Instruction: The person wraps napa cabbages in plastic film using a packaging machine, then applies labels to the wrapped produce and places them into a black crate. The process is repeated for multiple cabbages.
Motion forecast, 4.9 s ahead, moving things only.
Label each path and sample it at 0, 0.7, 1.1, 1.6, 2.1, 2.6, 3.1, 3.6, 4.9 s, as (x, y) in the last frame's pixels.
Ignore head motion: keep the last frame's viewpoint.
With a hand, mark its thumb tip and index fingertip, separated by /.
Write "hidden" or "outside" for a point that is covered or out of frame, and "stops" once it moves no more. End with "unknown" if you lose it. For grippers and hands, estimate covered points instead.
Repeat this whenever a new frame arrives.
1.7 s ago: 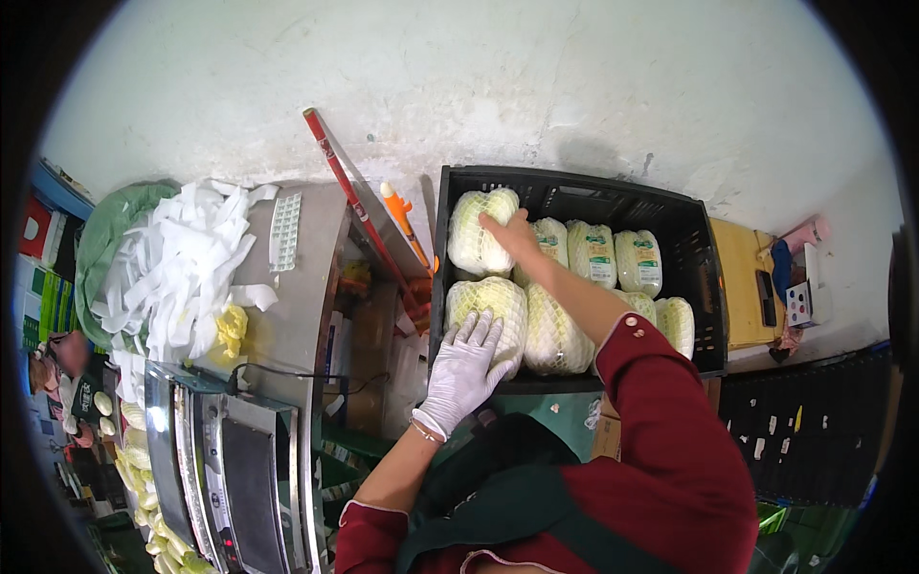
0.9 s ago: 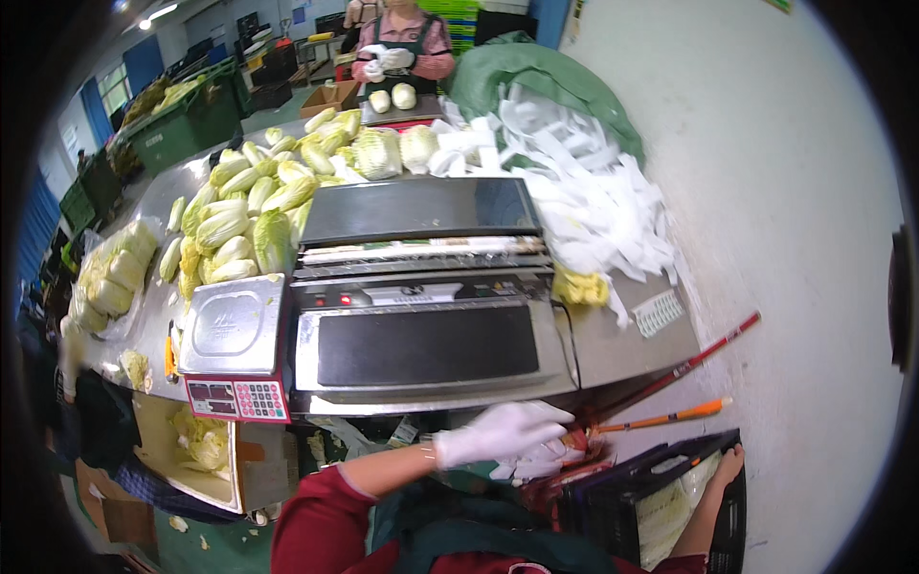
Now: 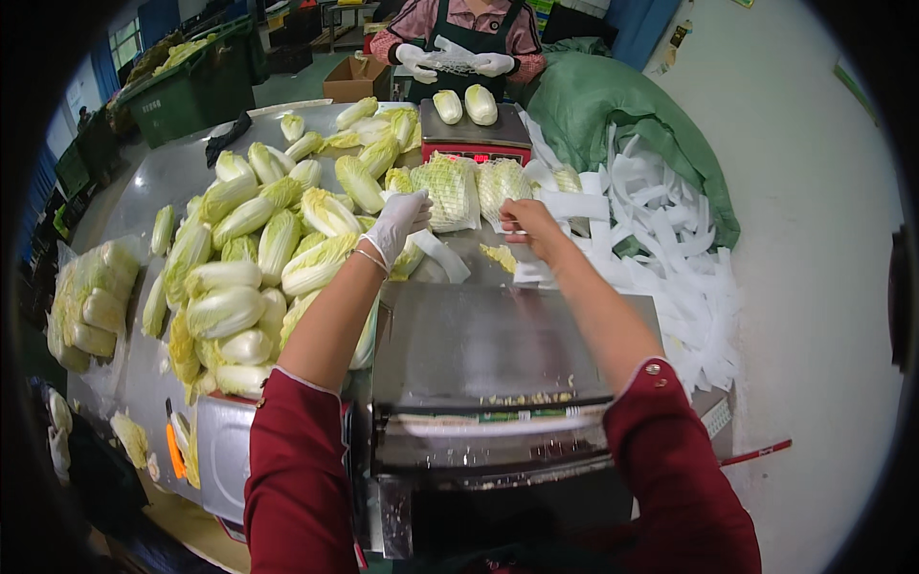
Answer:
napa cabbage pack in white foam net: (447, 192) (462, 198) (459, 171) (535, 328) (523, 323) (523, 323) (523, 323) (537, 322) (533, 553)
clear plastic film sheet: hidden hidden hidden hidden (540, 417) (541, 418) (502, 300) (535, 322) (533, 548)
left hand: (433, 188)/(437, 200) (466, 172)/(451, 189) (445, 133)/(449, 151) (566, 303)/(553, 280) (400, 384)/(400, 365) (410, 409)/(431, 406) (440, 302)/(451, 253) (485, 349)/(483, 268) (404, 568)/outside
right hand: (504, 202)/(503, 215) (486, 183)/(480, 206) (466, 175)/(447, 197) (529, 401)/(510, 418) (656, 416)/(650, 404) (628, 408)/(627, 398) (610, 330)/(607, 274) (572, 359)/(600, 273) (654, 488)/(645, 501)

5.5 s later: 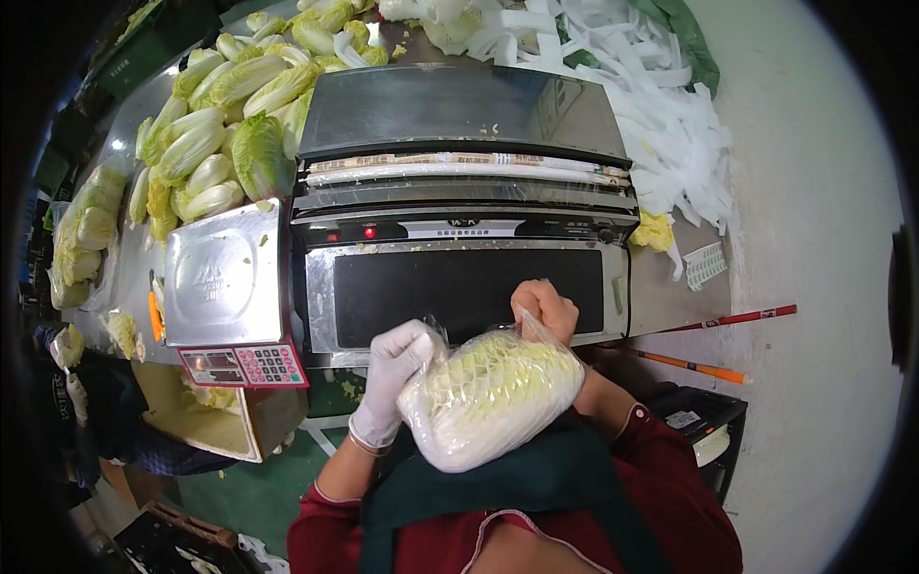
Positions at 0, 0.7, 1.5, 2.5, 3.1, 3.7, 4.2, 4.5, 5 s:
napa cabbage pack in white foam net: (491, 399) (459, 455) (627, 451) (693, 467) hidden hidden hidden hidden hidden
napa cabbage pack in white foam net: (449, 20) (449, 20) (449, 20) (449, 20) (449, 20) (432, 59) (431, 102) (444, 95) (444, 95)
clear plastic film sheet: (491, 393) (458, 455) (626, 451) (692, 466) hidden hidden hidden hidden hidden
clear plastic film sheet: hidden hidden hidden hidden hidden hidden hidden (461, 175) (428, 171)
left hand: (431, 339)/(439, 359) (409, 415)/(431, 406) (598, 472)/(604, 422) (646, 492)/(669, 480) (557, 363)/(568, 351) (409, 29)/(390, 38) (443, 59)/(446, 27) (350, 128)/(355, 116) (317, 189)/(349, 173)
right hand: (507, 296)/(515, 296) (406, 426)/(385, 410) (633, 484)/(651, 452) (697, 453)/(714, 459) (705, 394)/(713, 381) (427, 71)/(441, 80) (470, 146)/(454, 157) (592, 181)/(585, 173) (550, 183)/(538, 163)

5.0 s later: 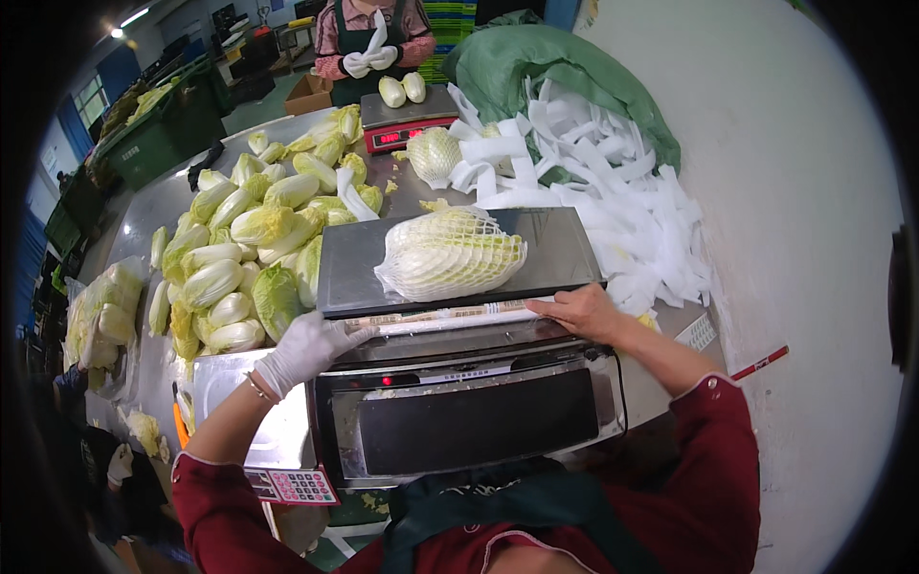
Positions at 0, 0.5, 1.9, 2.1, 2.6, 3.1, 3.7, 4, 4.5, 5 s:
napa cabbage pack in white foam net: (451, 254) (451, 254) (468, 437) (468, 439) (461, 426) (506, 480) (516, 543) (497, 552) (549, 566) (725, 566)
clear plastic film sheet: (445, 321) (447, 244) (474, 428) (470, 440) (464, 427) (507, 480) (526, 535) (498, 551) (541, 562) (722, 564)
left hand: (347, 336)/(375, 323) (297, 189)/(308, 183) (404, 444)/(426, 461) (384, 453)/(410, 463) (371, 450)/(376, 470) (435, 488)/(447, 493) (490, 512)/(527, 500) (462, 532)/(474, 529) outside/(526, 529) (680, 565)/(702, 536)
right hand: (551, 318)/(538, 303) (575, 200)/(564, 163) (536, 419)/(525, 434) (561, 429)/(551, 446) (581, 370)/(582, 383) (573, 388)/(571, 389) (564, 426)/(564, 429) (487, 526)/(490, 533) (571, 530)/(531, 527) (734, 572)/(730, 558)

